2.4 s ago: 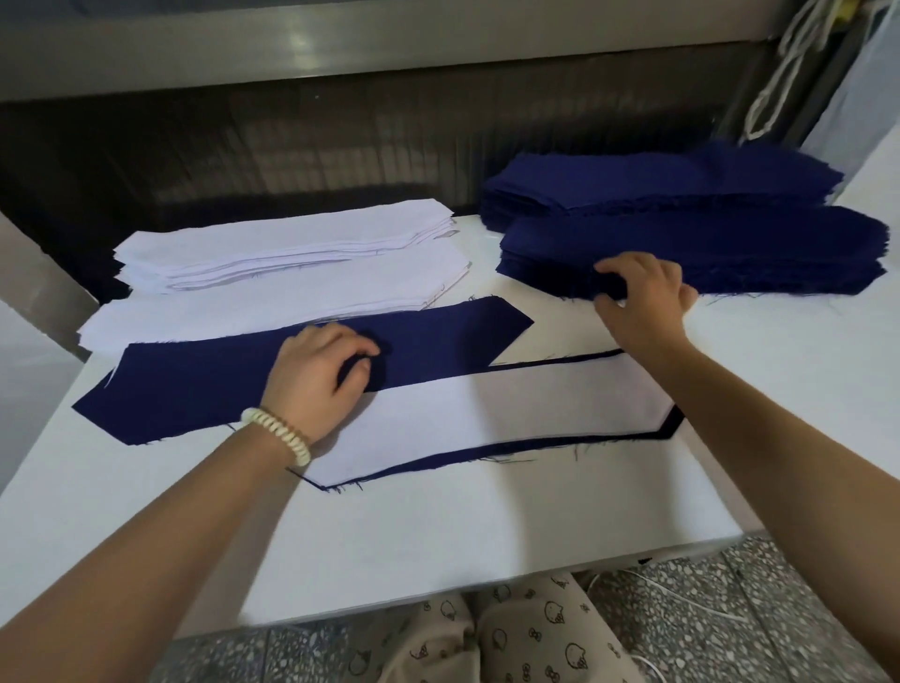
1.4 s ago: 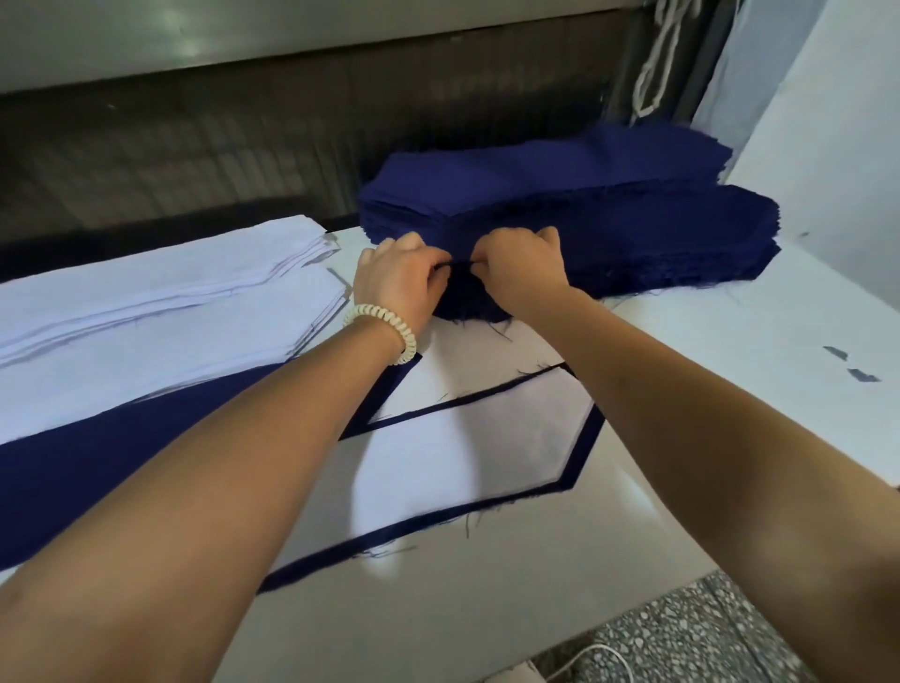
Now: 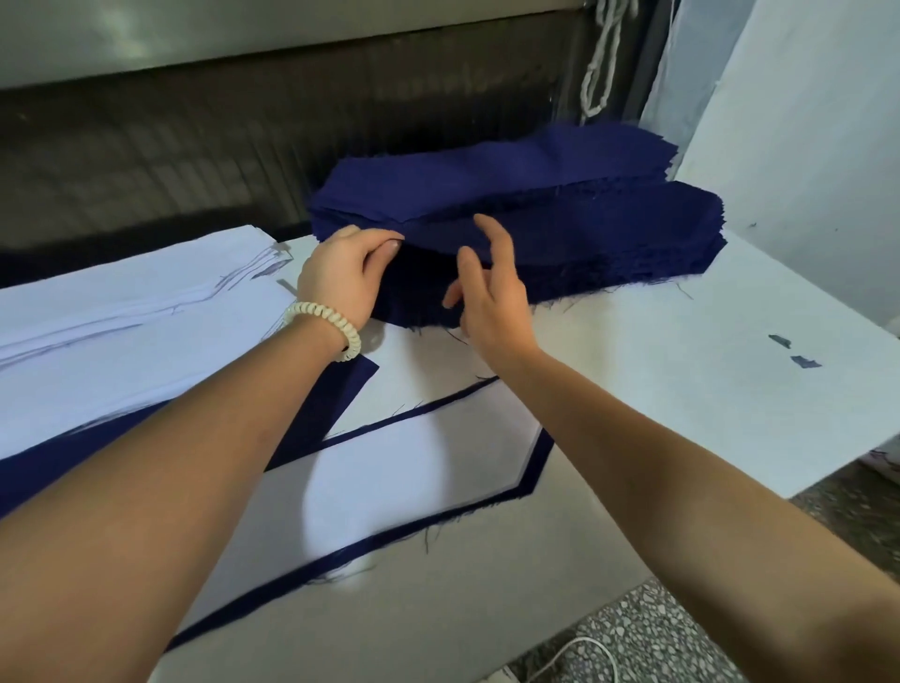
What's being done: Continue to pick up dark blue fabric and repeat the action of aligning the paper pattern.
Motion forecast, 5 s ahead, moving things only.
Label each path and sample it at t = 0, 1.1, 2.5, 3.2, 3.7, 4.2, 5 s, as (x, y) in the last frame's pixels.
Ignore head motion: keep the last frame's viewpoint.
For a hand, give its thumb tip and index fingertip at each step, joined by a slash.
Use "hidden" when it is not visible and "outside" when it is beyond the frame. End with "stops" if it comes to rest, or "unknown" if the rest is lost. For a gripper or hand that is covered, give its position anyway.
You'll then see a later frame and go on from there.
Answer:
dark blue fabric piece: (548, 230) (394, 311) (292, 544) (282, 536) (289, 528) (288, 527) (304, 523)
left hand: (388, 237)/(399, 231) (203, 356)/(194, 329) (53, 636)/(33, 604) (51, 627)/(18, 603) (50, 619)/(28, 578) (47, 629)/outside (126, 639)/(45, 591)
right hand: (465, 249)/(474, 216) (514, 291)/(523, 259) (534, 423)/(502, 433) (545, 416)/(507, 423) (544, 413)/(507, 421) (524, 411)/(541, 357) (516, 427)/(504, 383)

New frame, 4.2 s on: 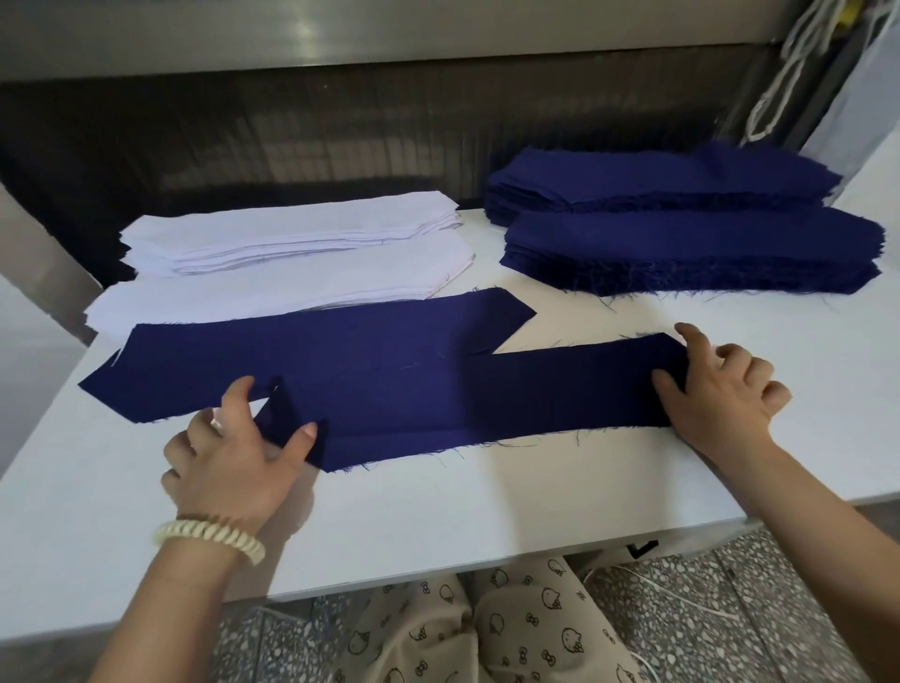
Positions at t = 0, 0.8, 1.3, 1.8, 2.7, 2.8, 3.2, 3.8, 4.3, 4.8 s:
dark blue fabric piece: (475, 400) (491, 398) (443, 344) (341, 310) (313, 330) stops
white pattern on dark blue fabric: hidden (491, 409) (470, 384) hidden hidden hidden hidden hidden hidden hidden
dark blue fabric piece: (695, 232) (695, 232) (695, 232) (695, 232) (695, 232) (695, 232) (695, 232) (701, 232) (692, 222) (609, 302)
left hand: (309, 423)/(245, 381) (360, 442)/(311, 398) (277, 377)/(210, 350) (213, 346)/(153, 325) (381, 330)/(324, 301) (412, 316)/(371, 281) (502, 270)/(519, 246) (557, 215)/(564, 188) (573, 186)/(569, 189) (473, 320)/(478, 315)
right hand: (662, 370)/(685, 329) (660, 376)/(652, 341) (640, 342)/(642, 297) (518, 306)/(521, 274) (565, 264)/(579, 220) (563, 260)/(581, 219) (563, 250)/(561, 236) (579, 224)/(579, 226) (691, 225)/(668, 211) (650, 327)/(629, 305)

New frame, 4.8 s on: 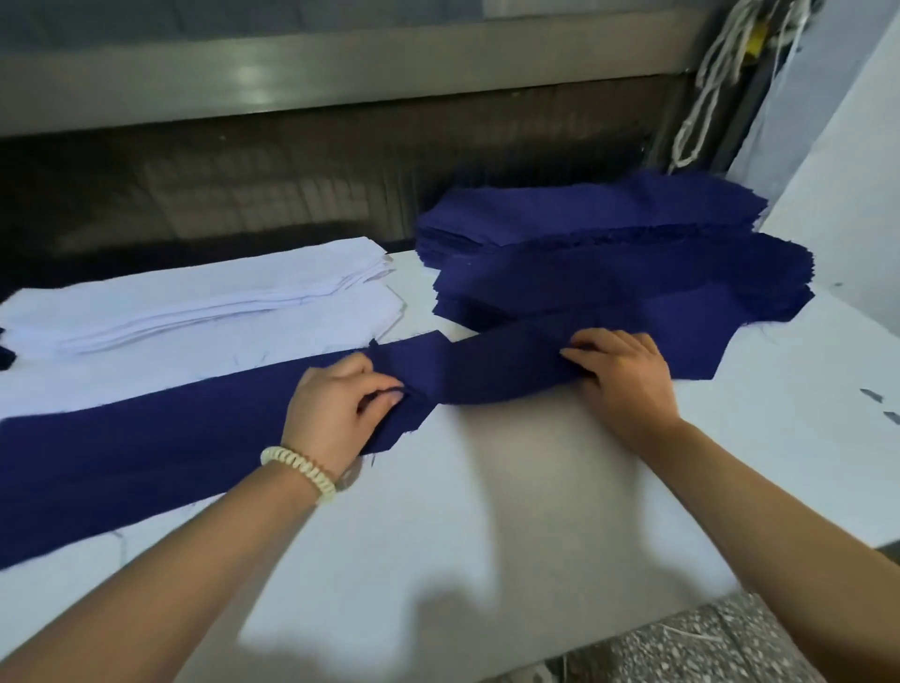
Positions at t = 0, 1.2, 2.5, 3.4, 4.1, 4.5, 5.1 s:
dark blue fabric piece: (548, 348) (412, 473) (419, 498) stops
white paper pattern: (183, 356) (183, 356) (183, 356) (204, 353) (213, 336) (213, 321) (221, 320)
left hand: (395, 392)/(401, 384) (194, 510)/(197, 489) (164, 395)/(129, 380) (120, 389)/(126, 393) (196, 349)/(202, 349) (110, 354)/(127, 349) (112, 338)/(129, 332)
right hand: (591, 377)/(568, 354) (436, 409)/(423, 393) (344, 346)/(334, 286) (328, 307)/(352, 325) (324, 271)/(321, 280) (327, 278)/(324, 288) (331, 286)/(326, 290)

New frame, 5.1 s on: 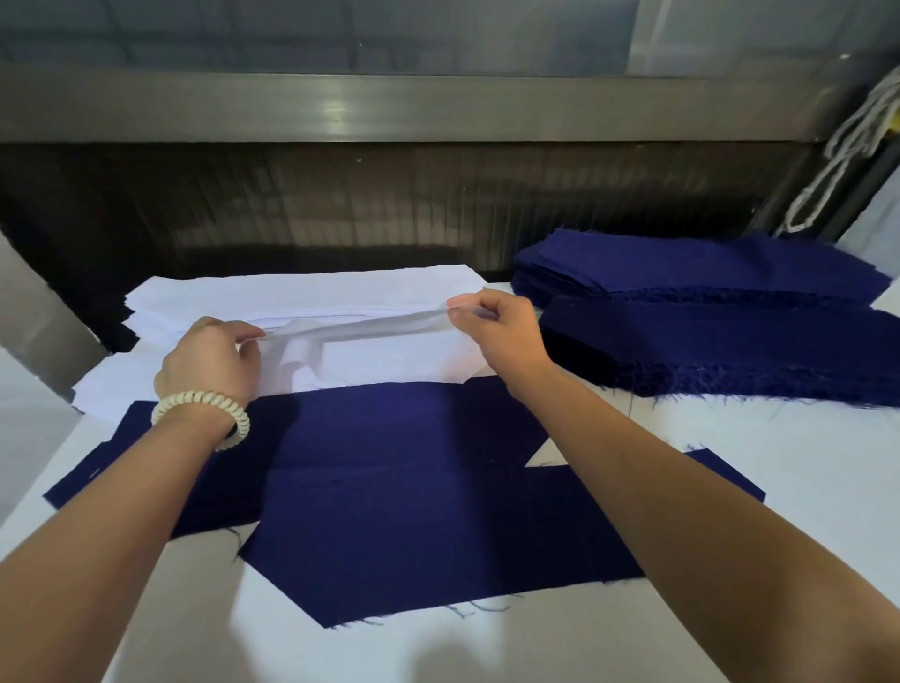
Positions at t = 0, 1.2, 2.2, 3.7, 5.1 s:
white paper pattern: (330, 330) (471, 470) (497, 519) (502, 513) (498, 528)
white paper pattern: hidden (298, 365) (298, 365) (298, 365) (329, 365)
left hand: (242, 336)/(254, 331) (326, 515)/(346, 485) (319, 561)/(338, 558) (298, 536)/(314, 519) (252, 362)/(244, 368)
right hand: (452, 314)/(448, 317) (655, 457)/(642, 467) (692, 510)/(670, 501) (686, 491)/(658, 474) (465, 332)/(451, 332)

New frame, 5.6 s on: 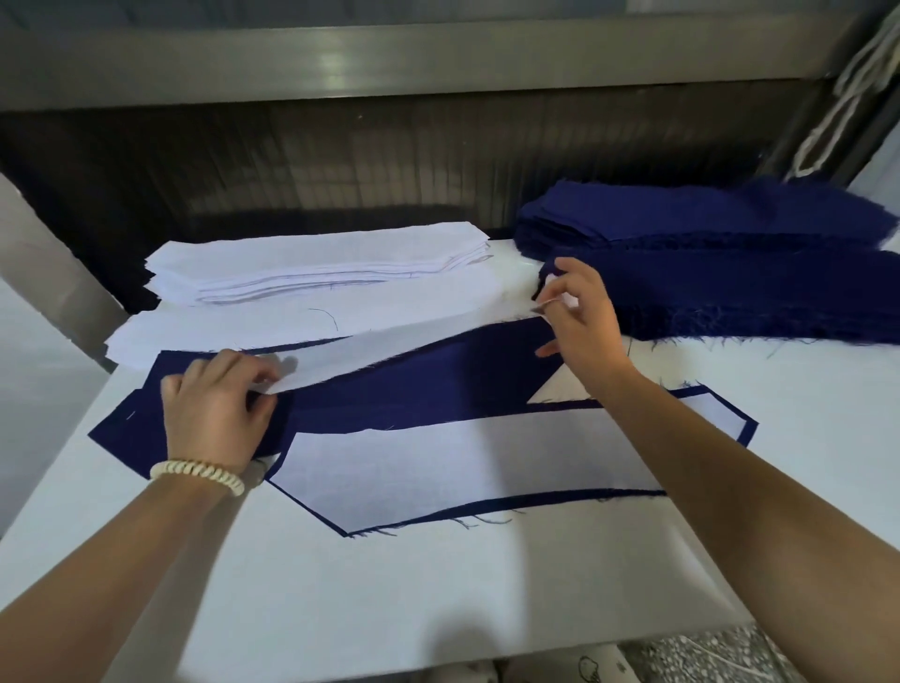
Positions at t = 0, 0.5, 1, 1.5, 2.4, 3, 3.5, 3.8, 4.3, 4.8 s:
white paper pattern: (387, 342) (468, 411) (471, 409) (496, 452) (495, 455) (494, 453) (499, 459) stops
left hand: (262, 395)/(271, 381) (287, 430)/(312, 418) (301, 415)/(305, 408) (320, 469)/(324, 464) (319, 478)/(324, 466) (317, 483)/(326, 471) (327, 435)/(346, 430) (406, 367)/(423, 363) (497, 330)/(517, 329) (560, 285)/(563, 264)
right hand: (545, 299)/(533, 299) (647, 397)/(615, 398) (662, 371)/(649, 361) (702, 415)/(677, 413) (717, 432)/(679, 424) (713, 431)/(678, 429) (669, 379)/(648, 362) (616, 313)/(618, 275) (616, 283)/(616, 282) (624, 257)/(625, 281)

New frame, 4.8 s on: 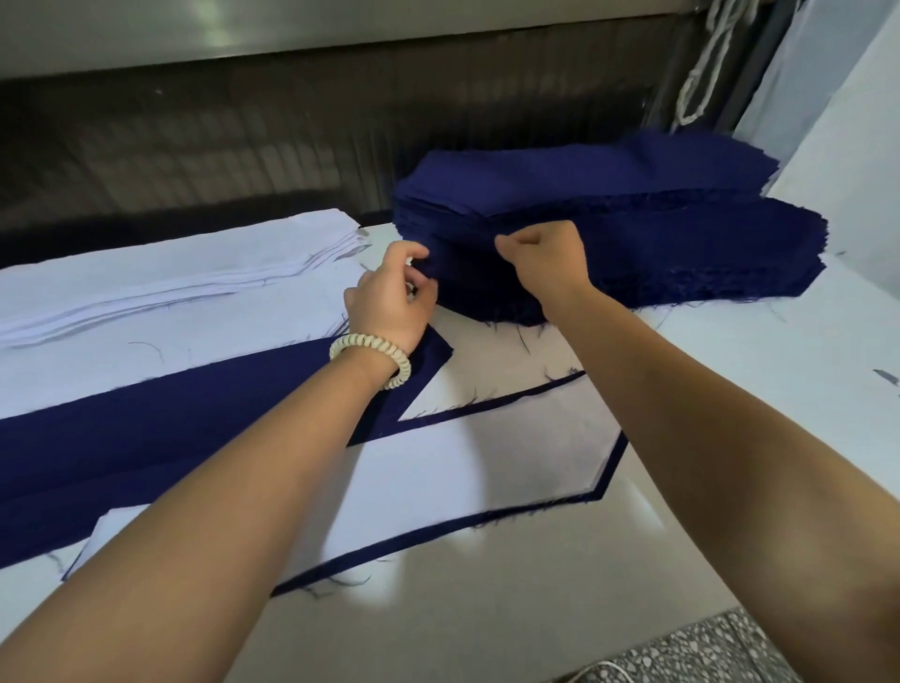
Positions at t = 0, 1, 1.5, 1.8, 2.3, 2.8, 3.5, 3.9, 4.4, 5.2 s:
dark blue fabric piece: (619, 234) (596, 246) (493, 289) (412, 342) (337, 490) (325, 486) (345, 517) stops
left hand: (426, 276)/(427, 251) (418, 231)/(426, 231) (316, 329)/(311, 279) (227, 365)/(218, 330) (154, 504)/(143, 460) (131, 510)/(114, 471) (98, 536)/(101, 526) (112, 541)/(111, 535) (102, 538)/(110, 533) (122, 539)/(28, 523)
right hand: (496, 236)/(500, 263) (558, 250)/(557, 233) (560, 278)/(570, 256) (555, 306)/(569, 274) (566, 393)/(552, 391) (544, 380)/(531, 374) (584, 414)/(564, 413) (585, 424)/(576, 420) (581, 429)/(570, 431) (553, 417)/(583, 366)

